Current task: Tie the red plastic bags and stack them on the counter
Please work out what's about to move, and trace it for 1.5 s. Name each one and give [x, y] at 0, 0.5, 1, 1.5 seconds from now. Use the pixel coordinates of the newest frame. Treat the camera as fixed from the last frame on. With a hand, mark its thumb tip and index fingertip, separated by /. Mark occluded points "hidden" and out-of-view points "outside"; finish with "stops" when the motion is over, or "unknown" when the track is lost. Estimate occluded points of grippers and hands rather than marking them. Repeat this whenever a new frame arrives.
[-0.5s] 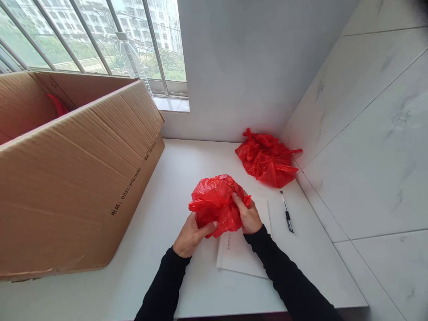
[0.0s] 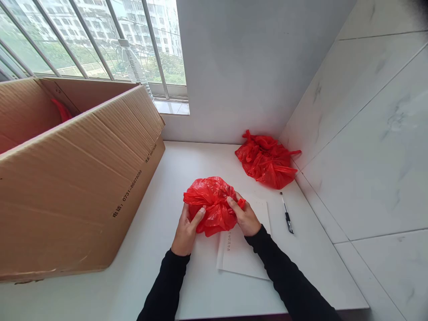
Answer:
red plastic bag: [213, 205] [207, 211] [206, 213] [209, 215]
left hand: [203, 207]/[200, 195] [165, 202]/[175, 198] [191, 200]/[198, 193] [171, 200]/[185, 194]
right hand: [229, 197]/[222, 191] [242, 191]/[234, 206] [228, 201]/[223, 191] [224, 206]/[222, 193]

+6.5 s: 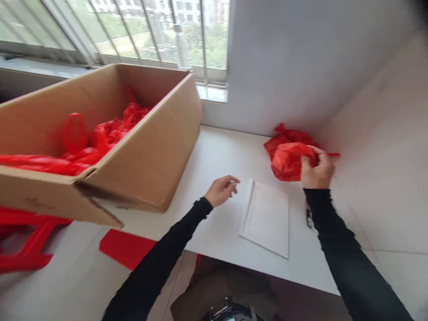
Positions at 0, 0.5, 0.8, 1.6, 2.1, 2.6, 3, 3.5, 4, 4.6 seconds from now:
red plastic bag: [292, 161] [244, 183] [236, 178] [232, 178] [229, 177] [230, 178] [232, 177] [225, 173] [229, 171] [226, 166]
right hand: [302, 154]/[304, 148] [254, 176]/[249, 170] [246, 176]/[246, 175] [244, 160]/[242, 161] [237, 164]/[235, 156] [234, 164]/[232, 158] [236, 162]/[237, 153] [237, 165]/[233, 161] [244, 156]/[242, 157] [240, 162]/[238, 162]

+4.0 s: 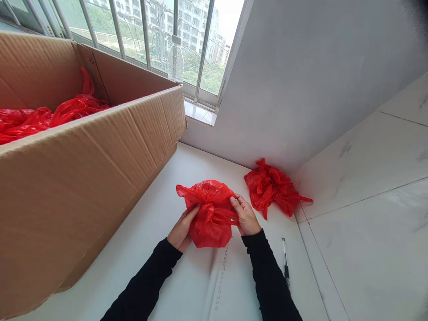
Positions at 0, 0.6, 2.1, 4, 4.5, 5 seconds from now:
left hand: [202, 204]/[207, 202] [202, 206]/[206, 197] [196, 215]/[188, 196] unknown
right hand: [233, 198]/[228, 195] [226, 205]/[224, 201] [233, 197]/[219, 198] [240, 207]/[231, 207] [263, 184]/[251, 187] [294, 246]/[299, 250]

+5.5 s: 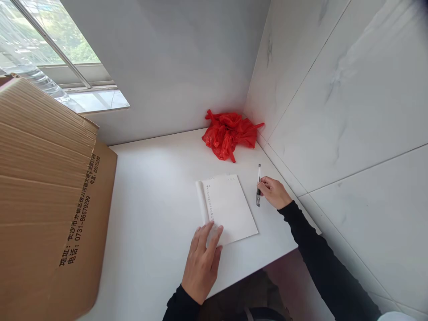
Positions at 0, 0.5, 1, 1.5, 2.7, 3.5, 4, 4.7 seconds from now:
black and clear pen: [259, 185] [242, 219] [241, 188] [230, 224] [230, 230] stops
pen cap: [257, 200] [222, 257] [199, 253] [212, 269] stops
white notepad: [226, 210] [226, 210] [213, 204] stops
left hand: [215, 249]/[224, 230] [218, 261]/[223, 271] [211, 253]/[207, 254] [211, 263]/[215, 265] [210, 262]/[213, 263] stops
right hand: [257, 186]/[259, 191] [240, 212]/[240, 222] [243, 187]/[238, 191] [214, 228]/[211, 226] [215, 233]/[212, 233] stops

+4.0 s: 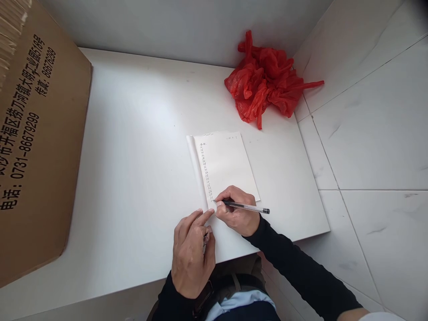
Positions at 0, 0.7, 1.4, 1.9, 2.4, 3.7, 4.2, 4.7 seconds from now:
red plastic bag: [247, 87] [247, 87] [247, 87] [247, 87] [247, 87] [247, 87] [247, 87] [230, 75]
black and clear pen: [243, 207] [243, 206] [242, 207] [247, 207] [290, 245] [304, 165] hidden hidden
pen cap: [206, 237] [207, 237] [207, 238] [207, 239] [201, 264] [287, 189] hidden hidden
left hand: [206, 234]/[211, 239] [206, 233]/[212, 236] [207, 233]/[212, 236] [209, 234]/[214, 237] [200, 243]/[207, 239] [206, 242]/[210, 217] unknown
right hand: [221, 205]/[218, 204] [221, 205]/[218, 205] [220, 206]/[217, 206] [225, 205]/[222, 205] [234, 220]/[232, 220] [272, 157]/[259, 182] [261, 89]/[264, 93] [247, 47]/[243, 45]

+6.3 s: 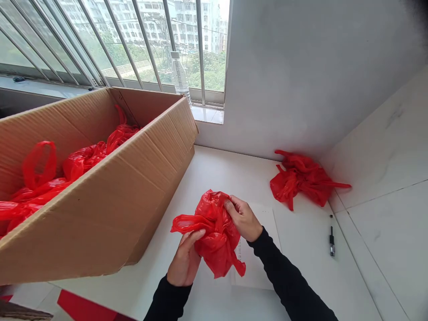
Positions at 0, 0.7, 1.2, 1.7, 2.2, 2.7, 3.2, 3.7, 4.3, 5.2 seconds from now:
red plastic bag: [215, 234] [212, 235] [212, 230] [208, 228] [206, 221] [205, 222] [206, 219] [205, 214] [201, 212] [200, 211]
left hand: [204, 228]/[207, 225] [211, 231]/[207, 221] [207, 230]/[202, 209] [194, 218]/[201, 209] [203, 222]/[203, 211] [204, 223]/[201, 209] [195, 221]/[199, 208] [206, 226]/[194, 203] [200, 222]/[189, 202] [204, 227]/[194, 206]
right hand: [224, 200]/[222, 211] [217, 222]/[213, 201] [218, 229]/[212, 201] [217, 219]/[214, 203] [218, 214]/[215, 219] [222, 219]/[218, 215] [219, 233]/[215, 213] [224, 222]/[215, 208] [223, 227]/[214, 205] [216, 227]/[213, 202]

